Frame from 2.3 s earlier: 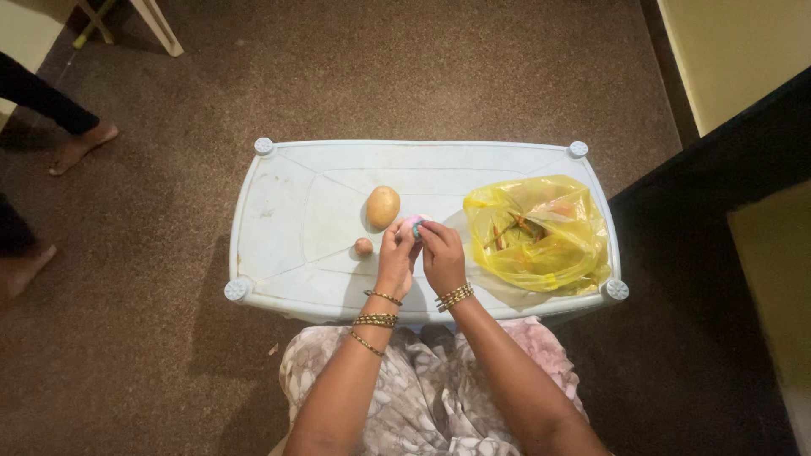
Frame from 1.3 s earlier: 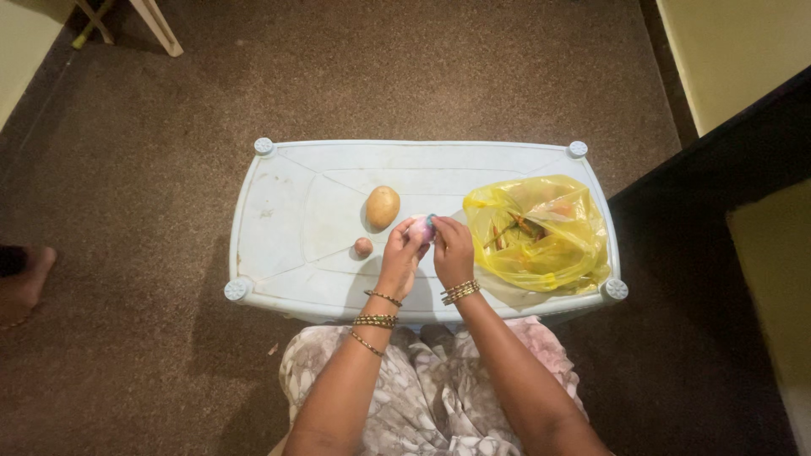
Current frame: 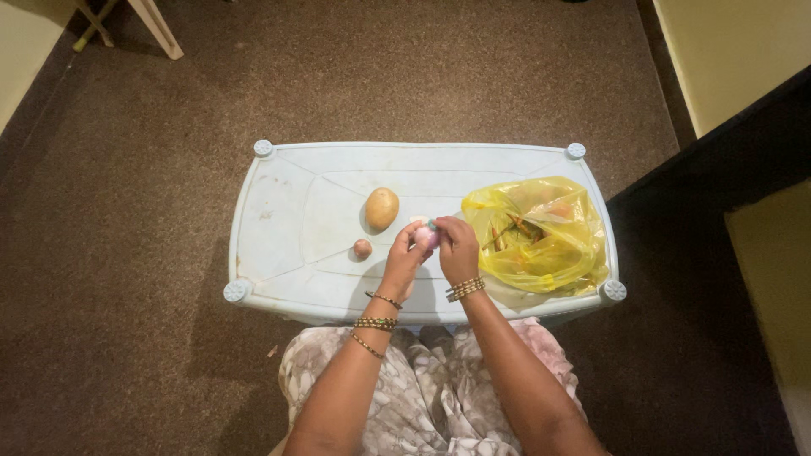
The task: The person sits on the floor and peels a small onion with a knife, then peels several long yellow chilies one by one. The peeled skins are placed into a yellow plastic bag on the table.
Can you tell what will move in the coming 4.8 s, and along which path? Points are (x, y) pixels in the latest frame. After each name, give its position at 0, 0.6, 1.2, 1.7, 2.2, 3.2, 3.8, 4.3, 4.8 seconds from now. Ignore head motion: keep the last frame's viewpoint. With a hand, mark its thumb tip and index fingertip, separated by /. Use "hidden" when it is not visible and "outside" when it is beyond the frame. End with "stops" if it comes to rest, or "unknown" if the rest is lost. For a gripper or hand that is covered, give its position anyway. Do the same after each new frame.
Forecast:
left hand: (426, 239)/(423, 224) (419, 235)/(420, 224) (427, 242)/(423, 228) (406, 235)/(407, 224) (413, 236)/(414, 226) (411, 232)/(409, 223) (428, 244)/(422, 226) (409, 233)/(413, 221) (405, 227)/(416, 222)
right hand: (444, 232)/(437, 222) (427, 233)/(427, 229) (439, 228)/(437, 225) (437, 252)/(420, 229) (438, 243)/(430, 228) (426, 238)/(423, 225) (445, 228)/(438, 222) (432, 235)/(428, 223) (426, 238)/(423, 230)

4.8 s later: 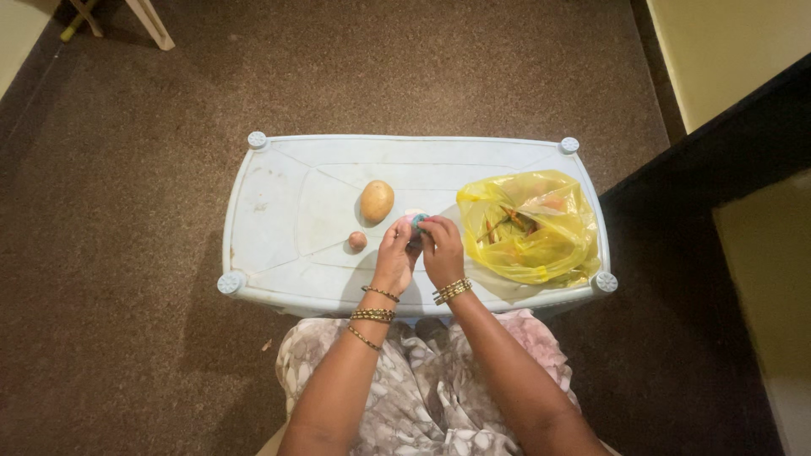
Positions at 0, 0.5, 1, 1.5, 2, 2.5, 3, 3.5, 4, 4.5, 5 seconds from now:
small teal cloth: (418, 222) (436, 224) (430, 226) (421, 222) (440, 217) (418, 220) (424, 222) (433, 220) (416, 220) (432, 217) (424, 217)
left hand: (404, 222)/(415, 218) (416, 230)/(418, 219) (401, 222)/(414, 220) (400, 223)/(408, 219) (411, 226)/(420, 217) (414, 232)/(408, 215) (425, 240)/(418, 217) (432, 243)/(424, 219) (408, 228)/(404, 215) (420, 234)/(415, 219) (417, 230)/(407, 218)
right hand: (425, 233)/(422, 225) (441, 227)/(439, 218) (415, 239)/(427, 214) (423, 234)/(425, 225) (442, 225)/(453, 206) (421, 236)/(416, 227) (433, 229)/(428, 221) (443, 223)/(439, 218) (421, 235)/(416, 226) (441, 224)/(437, 217) (430, 231)/(426, 221)

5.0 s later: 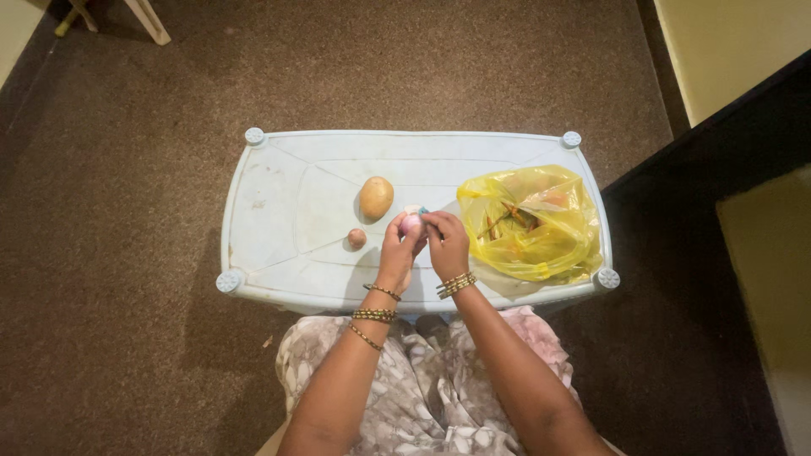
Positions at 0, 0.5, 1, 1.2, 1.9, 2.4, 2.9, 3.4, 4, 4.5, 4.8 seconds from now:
small pink peeled onion: (412, 224) (412, 224) (426, 228) (424, 226) (405, 222) (419, 226) (420, 228) (414, 228) (418, 230) (427, 231) (414, 227)
left hand: (416, 226)/(407, 213) (416, 226)/(410, 215) (423, 231)/(420, 214) (423, 230)/(419, 213) (400, 218)/(409, 211) (408, 224)/(416, 216) (421, 231)/(416, 215) (420, 231)/(413, 214) (427, 238)/(418, 217) (434, 240)/(425, 219) (421, 229)/(412, 215)

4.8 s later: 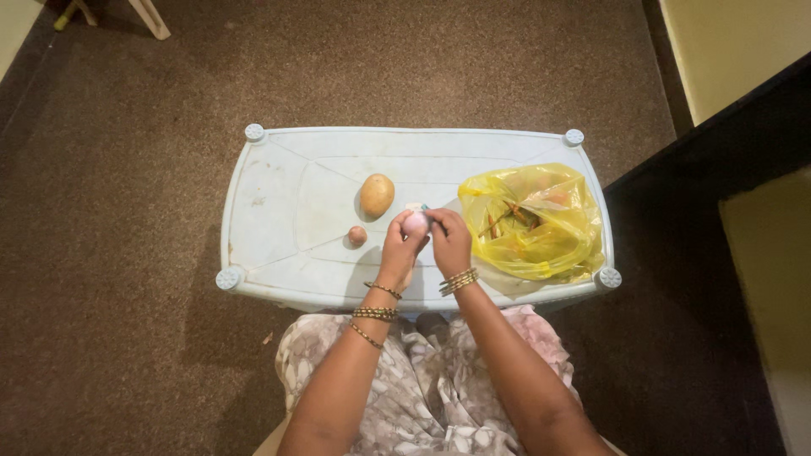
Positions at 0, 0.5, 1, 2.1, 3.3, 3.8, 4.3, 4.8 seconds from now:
small pink peeled onion: (414, 224) (410, 221) (415, 226) (329, 227) (333, 235) (335, 238) stops
small teal cloth: (426, 213) (418, 216) (430, 228) (434, 236) hidden hidden (512, 216) (516, 216)
bunch of long thin chilies: hidden hidden hidden hidden hidden hidden (519, 188) (505, 201)
left hand: (421, 226)/(412, 212) (404, 218)/(416, 212) (409, 225)/(409, 218) (339, 226)/(320, 219) (343, 229)/(320, 221) (361, 232)/(341, 219) (420, 239)/(404, 218) (441, 241)/(436, 224)
right hand: (436, 224)/(429, 213) (424, 234)/(420, 225) (434, 230)/(432, 223) (437, 237)/(432, 227) (508, 212)/(514, 202) (507, 203)/(512, 208) (513, 206)/(513, 199) (514, 197)/(510, 193)

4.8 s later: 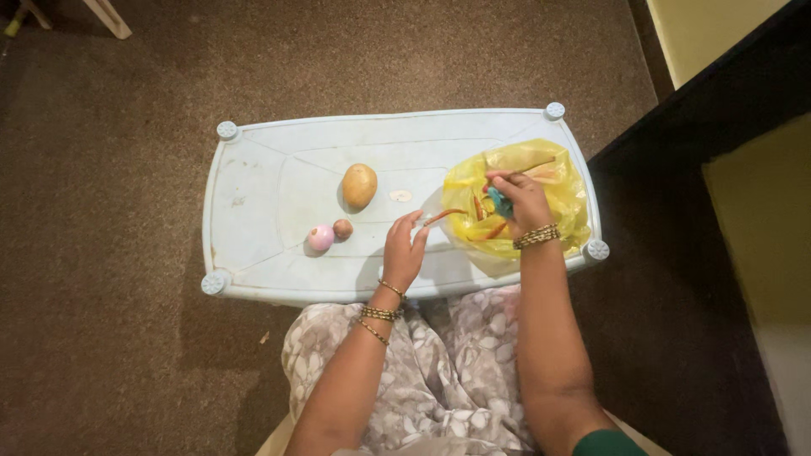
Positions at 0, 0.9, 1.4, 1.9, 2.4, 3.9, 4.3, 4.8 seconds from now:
small teal cloth: (499, 200) (421, 223) (412, 228) hidden hidden (426, 189) (435, 198) (415, 206)
bunch of long thin chilies: (488, 185) (386, 202) (399, 202) (394, 206) (399, 202) (425, 214) (395, 196) (412, 199)
left hand: (426, 230)/(419, 214) (391, 206)/(400, 205) (398, 212)/(410, 205) (395, 217)/(402, 213) (400, 214)/(406, 210) (423, 226)/(427, 222) (394, 213)/(398, 206) (408, 215)/(413, 210)
right hand: (497, 180)/(492, 177) (415, 218)/(420, 188) (408, 216)/(408, 210) (431, 224)/(430, 225) (493, 184)/(494, 171) (430, 195)/(426, 194) (441, 202)/(442, 191) (422, 206)/(416, 196)

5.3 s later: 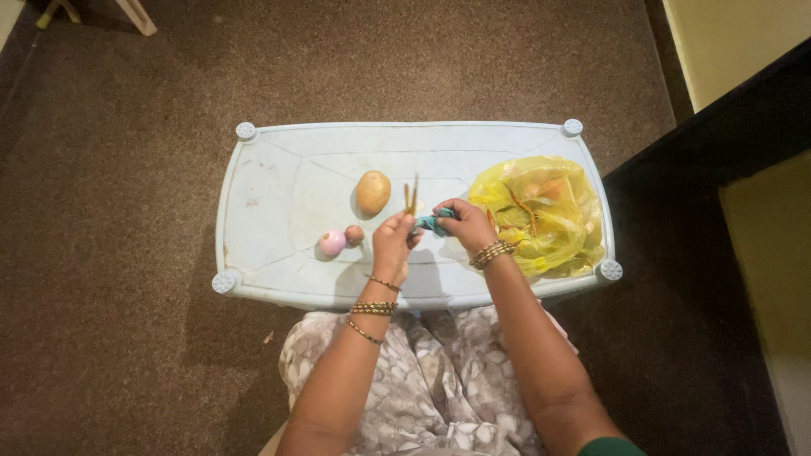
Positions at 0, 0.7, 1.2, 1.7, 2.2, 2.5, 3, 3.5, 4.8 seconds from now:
small teal cloth: (435, 222) (439, 204) (410, 208) (428, 209) (457, 195) (424, 209) (439, 207) (440, 209) (431, 211)
bunch of long thin chilies: (411, 201) (413, 204) (408, 198) (426, 201) (424, 207) (422, 203) (435, 216) (420, 207) (420, 207)
left hand: (410, 218)/(415, 212) (412, 220)/(416, 214) (407, 221)/(412, 210) (419, 223)/(422, 220) (418, 223)/(423, 218) (417, 223)/(424, 222) (430, 232)/(436, 233) (413, 223)/(417, 220) (418, 225)/(425, 224)
right hand: (438, 220)/(435, 213) (439, 210)/(440, 201) (411, 222)/(410, 214) (425, 213)/(434, 199) (465, 192)/(468, 185) (422, 216)/(421, 208) (438, 209)/(437, 203) (446, 206)/(444, 199) (419, 216)/(421, 214)

